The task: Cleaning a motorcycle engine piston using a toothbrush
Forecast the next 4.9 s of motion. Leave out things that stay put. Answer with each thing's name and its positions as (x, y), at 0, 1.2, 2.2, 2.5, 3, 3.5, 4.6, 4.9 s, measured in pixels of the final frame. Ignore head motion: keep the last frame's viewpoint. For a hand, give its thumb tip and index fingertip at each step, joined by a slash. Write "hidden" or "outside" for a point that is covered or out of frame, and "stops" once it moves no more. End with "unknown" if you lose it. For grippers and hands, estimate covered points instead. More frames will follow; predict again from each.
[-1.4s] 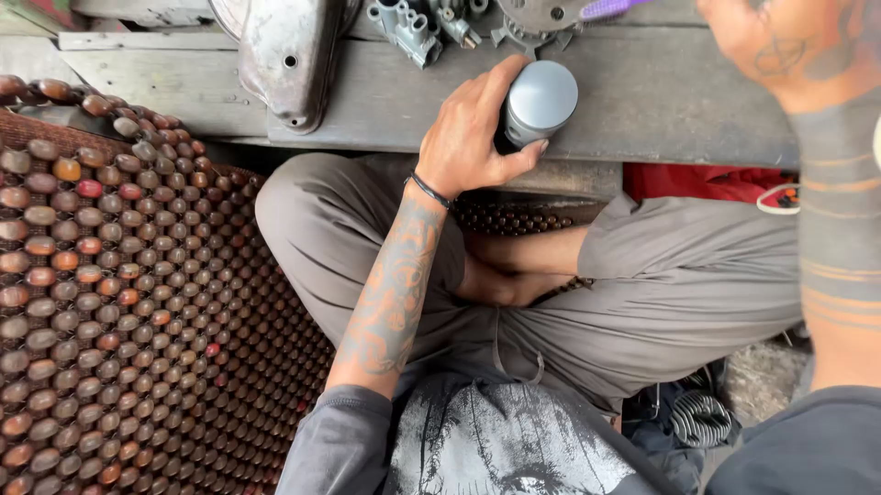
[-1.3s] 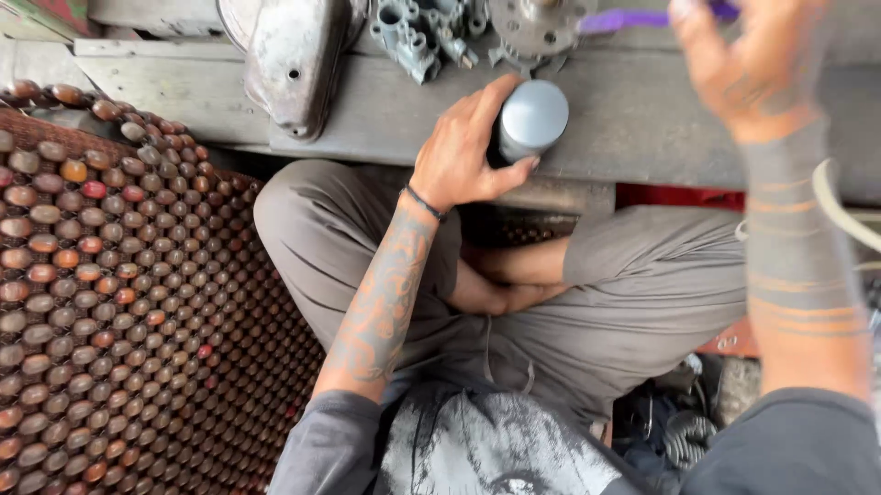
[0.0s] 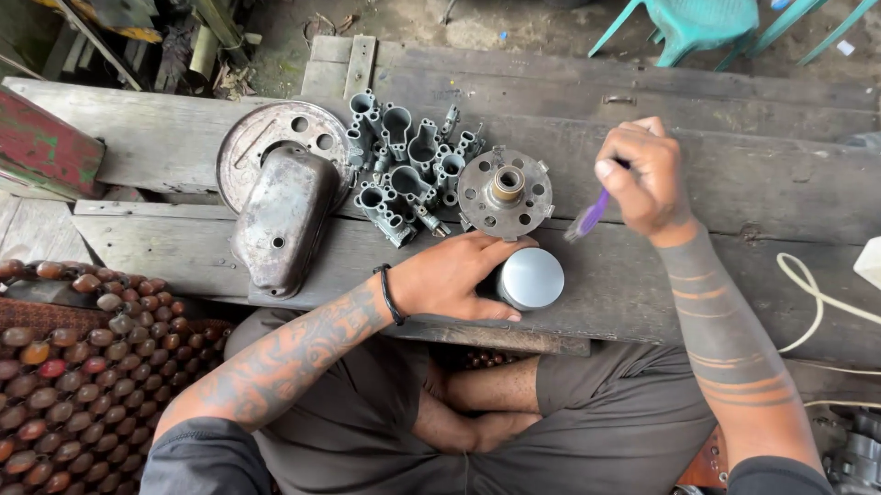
purple toothbrush: (599, 206) (605, 192) (605, 189) (570, 237) (548, 233) (562, 216) (550, 237) (554, 233)
silver engine piston: (530, 279) (547, 275) (532, 286) (522, 277) (509, 261) stops
round perforated metal clutch plate with hub: (505, 194) (526, 184) (518, 166) stops
left hand: (515, 324)/(527, 243) (505, 316)/(512, 233) (516, 325)/(532, 251) (511, 311)/(518, 245) (501, 300)/(501, 234) stops
right hand: (594, 162)/(605, 181) (598, 174)/(574, 157) (609, 198)/(600, 195) (564, 244)/(569, 233) (544, 231)/(555, 223) (553, 221)/(566, 214) (541, 236)/(555, 228) (544, 230)/(560, 222)

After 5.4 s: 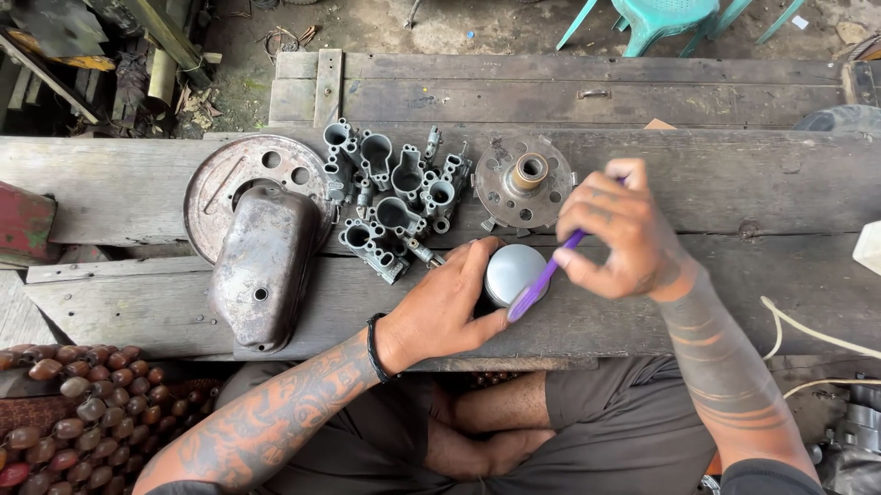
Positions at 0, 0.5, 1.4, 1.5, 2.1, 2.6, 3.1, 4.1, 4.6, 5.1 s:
purple toothbrush: (567, 247) (601, 213) (587, 221) (569, 240) (589, 223) (572, 235) (579, 216) (564, 237) (585, 201) (625, 182)
right hand: (554, 247)/(570, 240) (578, 221)/(593, 215) (566, 227)/(579, 222) (551, 240)/(565, 234) (570, 228)/(583, 221) (555, 241)/(567, 233) (558, 228)/(574, 217) (552, 240)/(561, 228) (558, 208)/(582, 207) (588, 191)/(612, 192)

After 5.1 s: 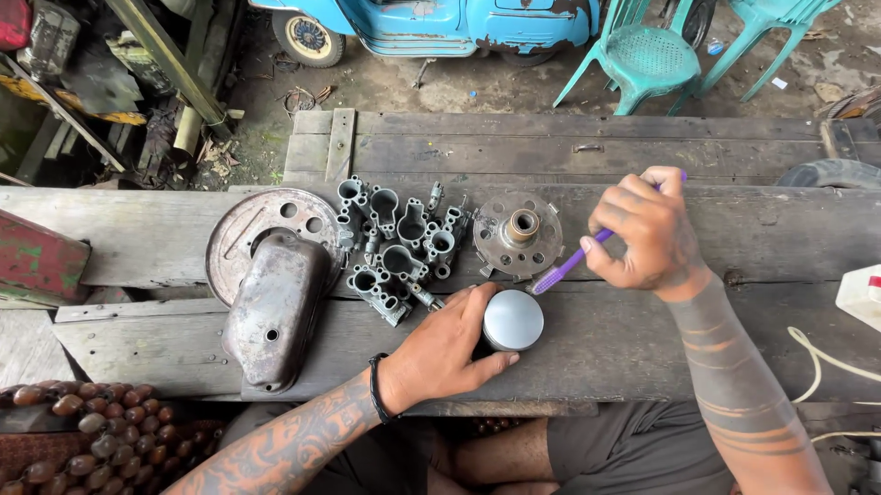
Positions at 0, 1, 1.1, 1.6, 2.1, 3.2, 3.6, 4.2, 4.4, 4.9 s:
purple toothbrush: (606, 234) (594, 238) (570, 261) (561, 265) (557, 274) (562, 265) (552, 280) (583, 244) (558, 272) (561, 269)
right hand: (572, 242)/(595, 242) (564, 242)/(590, 242) (543, 267)/(566, 260) (536, 268)/(560, 264) (538, 274)/(553, 269) (534, 271)/(558, 269) (526, 283)/(550, 275) (557, 248)/(573, 249) (539, 271)/(552, 268) (538, 272)/(552, 265)

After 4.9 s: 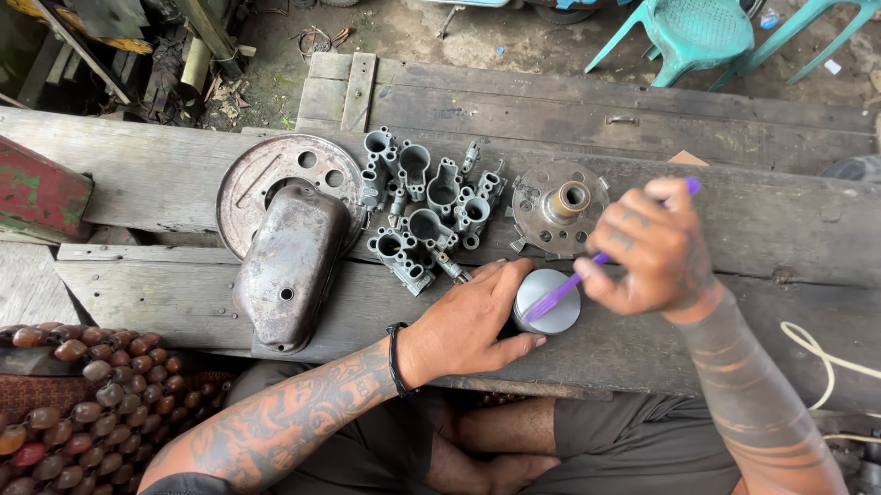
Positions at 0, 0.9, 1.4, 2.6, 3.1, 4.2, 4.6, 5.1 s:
purple toothbrush: (608, 253) (639, 230) (626, 244) (608, 260) (628, 244) (614, 254) (613, 254) (630, 241)
right hand: (582, 254)/(599, 248) (598, 237)/(625, 237) (598, 244)/(615, 244) (583, 260)/(600, 256) (595, 248)/(612, 248) (587, 255)/(604, 254) (583, 258)/(601, 255) (602, 241)/(620, 244)

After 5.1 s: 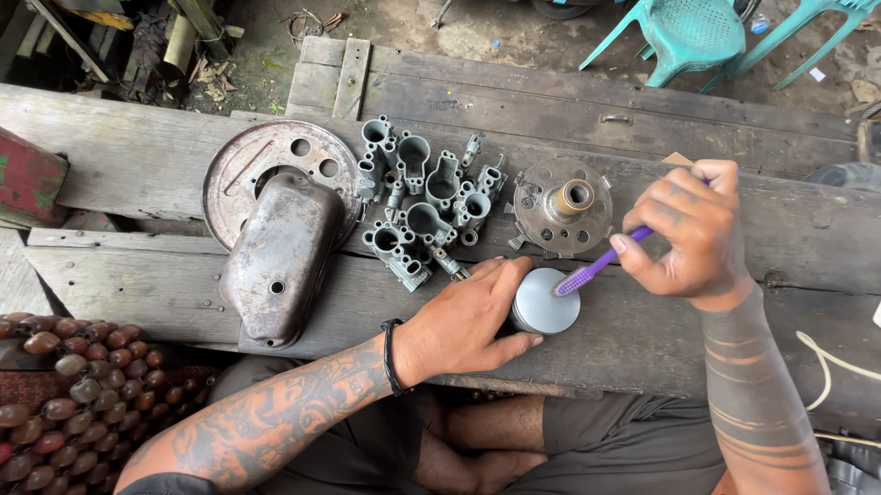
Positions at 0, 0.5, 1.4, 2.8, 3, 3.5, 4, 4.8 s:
purple toothbrush: (635, 238) (603, 262) (614, 250) (623, 248) (632, 241) (634, 231) (618, 248) (605, 263)
right hand: (607, 238)/(624, 241) (581, 257)/(594, 254) (582, 252)/(599, 253) (597, 243)/(613, 248) (598, 244)/(614, 247) (607, 232)/(624, 240) (593, 246)/(611, 253) (585, 258)/(601, 259)

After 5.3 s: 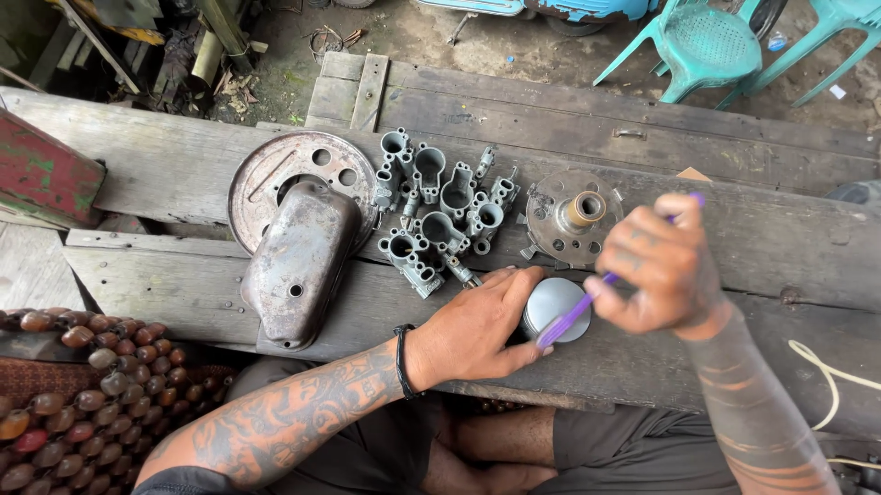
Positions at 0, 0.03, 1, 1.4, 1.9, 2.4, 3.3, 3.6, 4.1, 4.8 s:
purple toothbrush: (617, 272) (629, 262) (617, 268) (612, 280) (632, 265) (656, 248) (615, 279) (631, 265) (619, 276) (612, 283)
right hand: (593, 271)/(612, 272) (604, 261)/(621, 263) (586, 267)/(614, 269) (583, 279)/(611, 276) (601, 268)/(619, 269) (623, 250)/(640, 256) (587, 279)/(611, 276) (602, 265)/(624, 264) (593, 277)/(615, 275) (588, 280)/(609, 278)

